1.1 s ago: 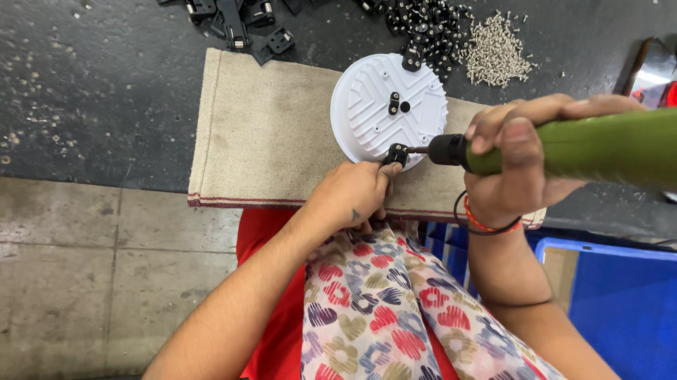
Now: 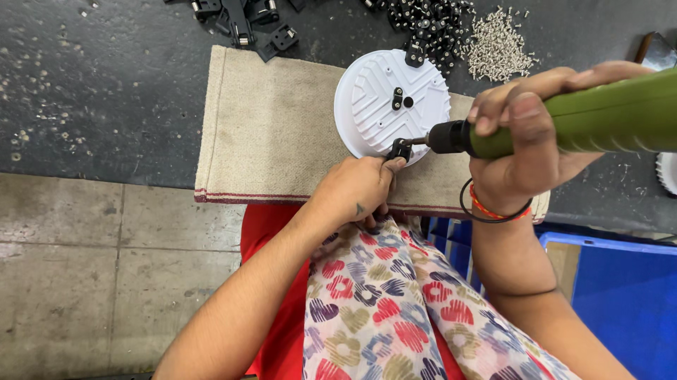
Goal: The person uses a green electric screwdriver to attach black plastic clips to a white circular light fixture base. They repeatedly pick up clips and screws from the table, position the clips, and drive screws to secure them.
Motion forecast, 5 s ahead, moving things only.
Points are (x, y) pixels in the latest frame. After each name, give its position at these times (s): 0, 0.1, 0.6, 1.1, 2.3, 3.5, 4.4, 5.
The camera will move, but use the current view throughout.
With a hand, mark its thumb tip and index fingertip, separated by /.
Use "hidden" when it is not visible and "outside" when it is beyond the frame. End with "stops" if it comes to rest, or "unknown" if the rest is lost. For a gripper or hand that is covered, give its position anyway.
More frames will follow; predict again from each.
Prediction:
green electric screwdriver: (561, 122) (558, 121) (559, 123) (559, 131) (645, 77) (565, 107) (579, 106) (554, 102)
white circular light fixture base: (392, 108) (392, 107) (392, 107) (393, 107) (377, 112) (390, 109) stops
left hand: (399, 160)/(383, 202) (399, 159)/(384, 200) (399, 159)/(384, 203) (399, 160)/(386, 199) (382, 161)/(371, 191) (396, 160)/(383, 195) stops
right hand: (521, 95)/(582, 81) (513, 96)/(576, 79) (527, 96)/(585, 77) (496, 107)/(556, 92) outside outside/(569, 94) outside/(634, 74) outside/(580, 90)

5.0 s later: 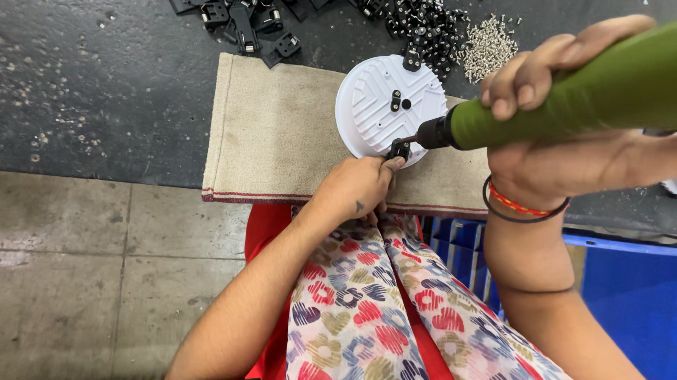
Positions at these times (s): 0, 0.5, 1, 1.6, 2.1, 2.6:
green electric screwdriver: (550, 102) (549, 108) (548, 109) (550, 136) (560, 103) outside
white circular light fixture base: (391, 111) (392, 110) (393, 110) (393, 111) (387, 112) (400, 160)
left hand: (399, 159)/(383, 198) (401, 159)/(383, 199) (401, 158)/(385, 201) (397, 165)/(398, 184) (394, 163)/(381, 195) (390, 219)/(387, 240)
right hand: outside/(571, 86) outside/(573, 92) outside/(581, 92) outside/(554, 107) outside/(607, 66) (486, 190)/(452, 159)

